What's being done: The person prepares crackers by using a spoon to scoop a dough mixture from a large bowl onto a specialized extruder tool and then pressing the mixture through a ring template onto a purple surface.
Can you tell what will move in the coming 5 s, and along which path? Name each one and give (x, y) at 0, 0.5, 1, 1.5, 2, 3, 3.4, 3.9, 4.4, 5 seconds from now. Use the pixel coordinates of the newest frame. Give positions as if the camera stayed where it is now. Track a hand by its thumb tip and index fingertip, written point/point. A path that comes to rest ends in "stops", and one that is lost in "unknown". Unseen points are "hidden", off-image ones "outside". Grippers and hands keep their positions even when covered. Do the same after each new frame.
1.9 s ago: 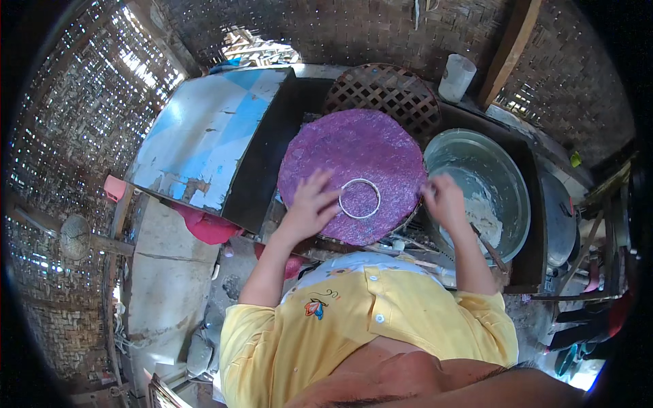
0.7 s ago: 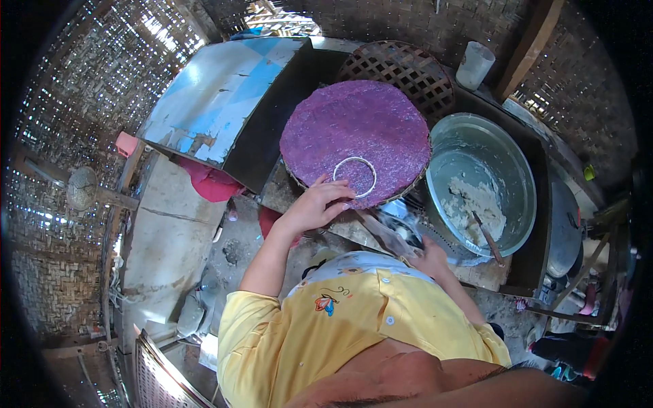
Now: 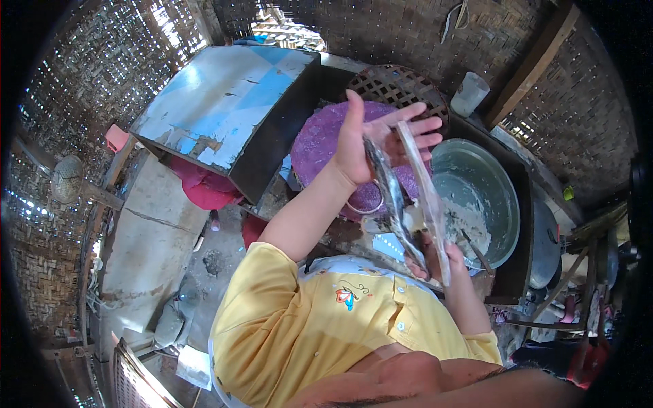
white ring template: (364, 198) (364, 198) (364, 198) (364, 198) (364, 198) (365, 201) (365, 201) (366, 192) (327, 177) hidden
wooden extruder base with metal cup: (393, 204) (376, 181) (355, 180) (369, 177) (360, 179) (301, 169) (286, 168) (285, 167) (277, 164) (345, 147)
wooden extruder plunger with white piston: (426, 199) (399, 166) (372, 162) (385, 165) (373, 167) (279, 155) (262, 154) (262, 151) (256, 153) (361, 133)
left hand: (349, 93)/(422, 109) (329, 94)/(363, 94) (306, 100)/(336, 98) (326, 105)/(351, 108) (314, 104)/(341, 110) (309, 156)/(301, 145) (294, 156)/(289, 151) (295, 153)/(290, 148) (289, 155)/(283, 150) (352, 154)/(345, 148)
right hand: (447, 241)/(419, 240) (432, 183)/(415, 203) (405, 184)/(398, 208) (421, 188)/(421, 208) (405, 194)/(409, 211) (385, 190)/(391, 193) (383, 194)/(389, 194) (387, 187)/(391, 188) (346, 169)/(350, 169) (372, 117)/(388, 90)

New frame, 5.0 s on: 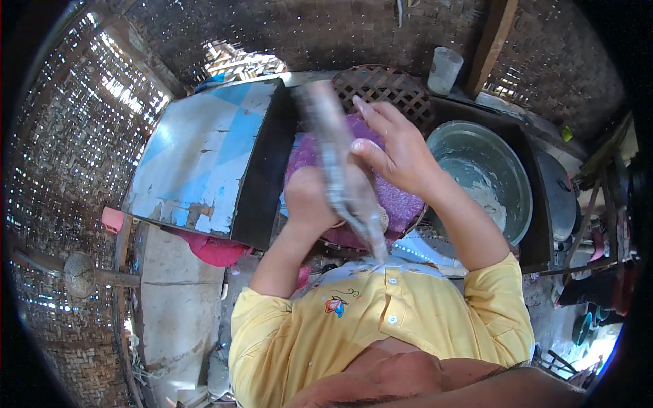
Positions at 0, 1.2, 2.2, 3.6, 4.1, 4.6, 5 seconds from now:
wooden extruder base with metal cup: (335, 189) (459, 181) (373, 163) (392, 178) (456, 188) (440, 179) (447, 181)
wooden extruder plunger with white piston: (347, 168) (536, 210) (440, 200) (423, 214) (428, 228) (437, 212) (442, 212)
wooden-handled spoon: (496, 233) (496, 233) (490, 229) (492, 216) (525, 199) (530, 171) (532, 172)
left hand: (344, 185)/(335, 181) (468, 195)/(477, 174) (413, 180)/(397, 166) (407, 172)/(407, 168) (466, 187)/(459, 169) (452, 179)/(448, 166) (455, 183)/(452, 170)
right hand: (353, 149)/(361, 110) (562, 232)/(569, 235) (501, 210)/(499, 212) (498, 226)/(493, 226) (538, 211)/(527, 199) (533, 177)/(538, 175) (544, 178)/(552, 174)

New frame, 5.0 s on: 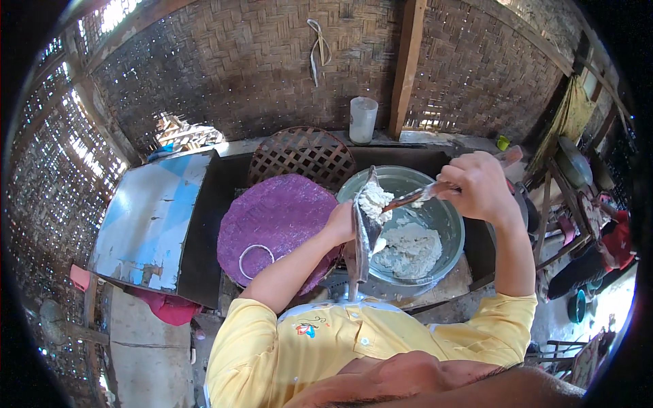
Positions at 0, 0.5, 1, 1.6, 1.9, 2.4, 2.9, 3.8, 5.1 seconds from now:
wooden extruder base with metal cup: (364, 222) (369, 222) (354, 219) (364, 218) (346, 220) (367, 220) (359, 215) (371, 213) (360, 206)
wooden extruder plunger with white piston: (365, 252) (363, 253) (359, 250) (363, 252) (357, 247) (357, 257) (357, 251) (378, 241) (371, 241)
wooden-handled spoon: (428, 191) (437, 172) (427, 193) (419, 193) (427, 179) (450, 178) (429, 187) (388, 203) (413, 218)
left hand: (372, 223)/(369, 212) (375, 220)/(373, 209) (363, 213)/(360, 203) (375, 217)/(369, 206) (357, 208)/(355, 203) (372, 217)/(368, 209) (366, 210)/(361, 201) (378, 211)/(377, 196) (372, 191)/(374, 186)
right hand: (446, 193)/(453, 185) (459, 176)/(470, 172) (441, 198)/(450, 195) (429, 195)/(437, 191) (446, 183)/(453, 179) (404, 207)/(409, 202) (446, 187)/(454, 183) (407, 222)/(411, 221) (421, 229)/(429, 231)

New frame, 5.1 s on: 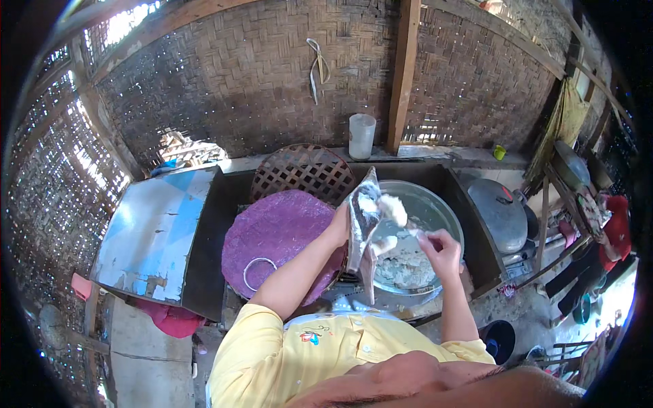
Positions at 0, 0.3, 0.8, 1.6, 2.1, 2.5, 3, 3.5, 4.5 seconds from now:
wooden extruder base with metal cup: (361, 219) (314, 193) (284, 190) (211, 213) (227, 240) (250, 257) (256, 254) (250, 267) (251, 259)
wooden extruder plunger with white piston: (372, 253) (359, 245) (345, 223) (296, 229) (305, 256) (290, 234) (260, 241) (267, 227) (257, 238)
wooden-handled spoon: (413, 230) (419, 234) (390, 257) (442, 268) (429, 270) hidden hidden hidden hidden
left hand: (372, 205)/(374, 199) (337, 207)/(340, 197) (310, 190)/(308, 183) (246, 218)/(234, 205) (247, 234)/(235, 187) (275, 277)/(273, 240) (277, 269)/(271, 246) (198, 255)/(195, 180) (184, 222)/(198, 227)
right hand: (421, 239)/(428, 241) (425, 244)/(429, 240) (401, 266)/(405, 263) (421, 262)/(424, 260) (337, 244)/(282, 260) (292, 271)/(282, 204) (279, 282)/(263, 228) (328, 232)/(312, 277) (289, 244)/(303, 254)

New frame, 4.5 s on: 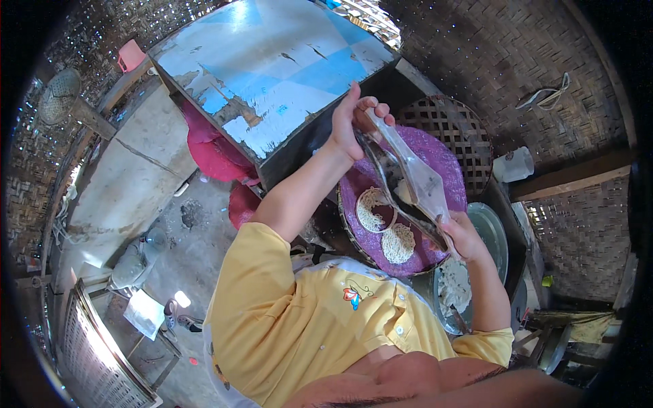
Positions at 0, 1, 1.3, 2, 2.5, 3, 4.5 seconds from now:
white ring template: (377, 210) (377, 210) (377, 210) (371, 211) (375, 163) hidden (377, 169)
wooden extruder base with metal cup: (393, 194) (405, 205) (363, 159) (303, 166) (316, 167) (344, 145) (395, 155)
wooden extruder plunger with white piston: (420, 184) (432, 202) (389, 165) (273, 153) (289, 151) (375, 151) (411, 149)
left hand: (351, 83)/(368, 106) (363, 102)/(395, 117) (385, 183)/(388, 158) (324, 158)/(316, 141) (306, 147)/(317, 141) (368, 158)/(362, 137) (352, 59)/(379, 75)
right hand: (440, 219)/(427, 227) (452, 245)/(434, 235) (420, 217)/(411, 196) (397, 210)/(402, 210) (398, 167)/(403, 172) (407, 175)/(397, 176) (429, 169)/(423, 185)

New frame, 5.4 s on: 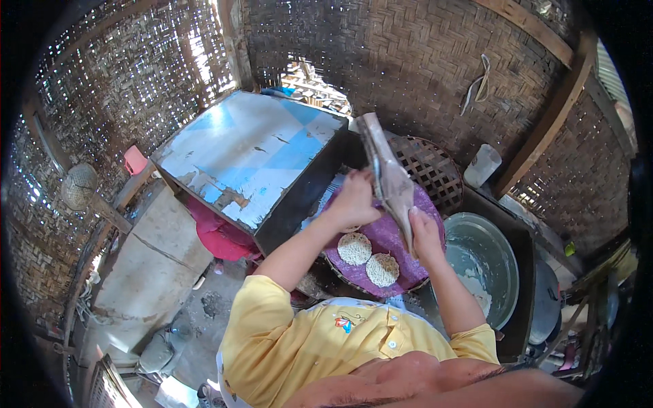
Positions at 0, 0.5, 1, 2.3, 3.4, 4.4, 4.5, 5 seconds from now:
wooden extruder base with metal cup: (377, 184) (450, 246) (436, 262) (397, 207) (396, 225) (456, 255) (462, 264) (464, 256)
wooden extruder plunger with white piston: (395, 186) (460, 262) (519, 268) (458, 223) (437, 262) (436, 296) (439, 294) (454, 288)
wooden-handled spoon: hidden hidden hidden (491, 325) (485, 301) (526, 282) (541, 278) (552, 271)
left hand: (383, 198)/(377, 182) (432, 256)/(434, 248) (442, 270)/(462, 244) (415, 207)/(418, 207) (419, 252)/(419, 229) (466, 255)/(465, 242) (466, 271)/(469, 250) (473, 256)/(470, 249)
right hand: (413, 211)/(403, 220) (457, 265)/(468, 244) (550, 281)/(567, 278) (434, 329)/(440, 317) (483, 302)/(481, 305) (528, 297)/(531, 290) (541, 293)/(544, 282) (512, 272)/(512, 270)

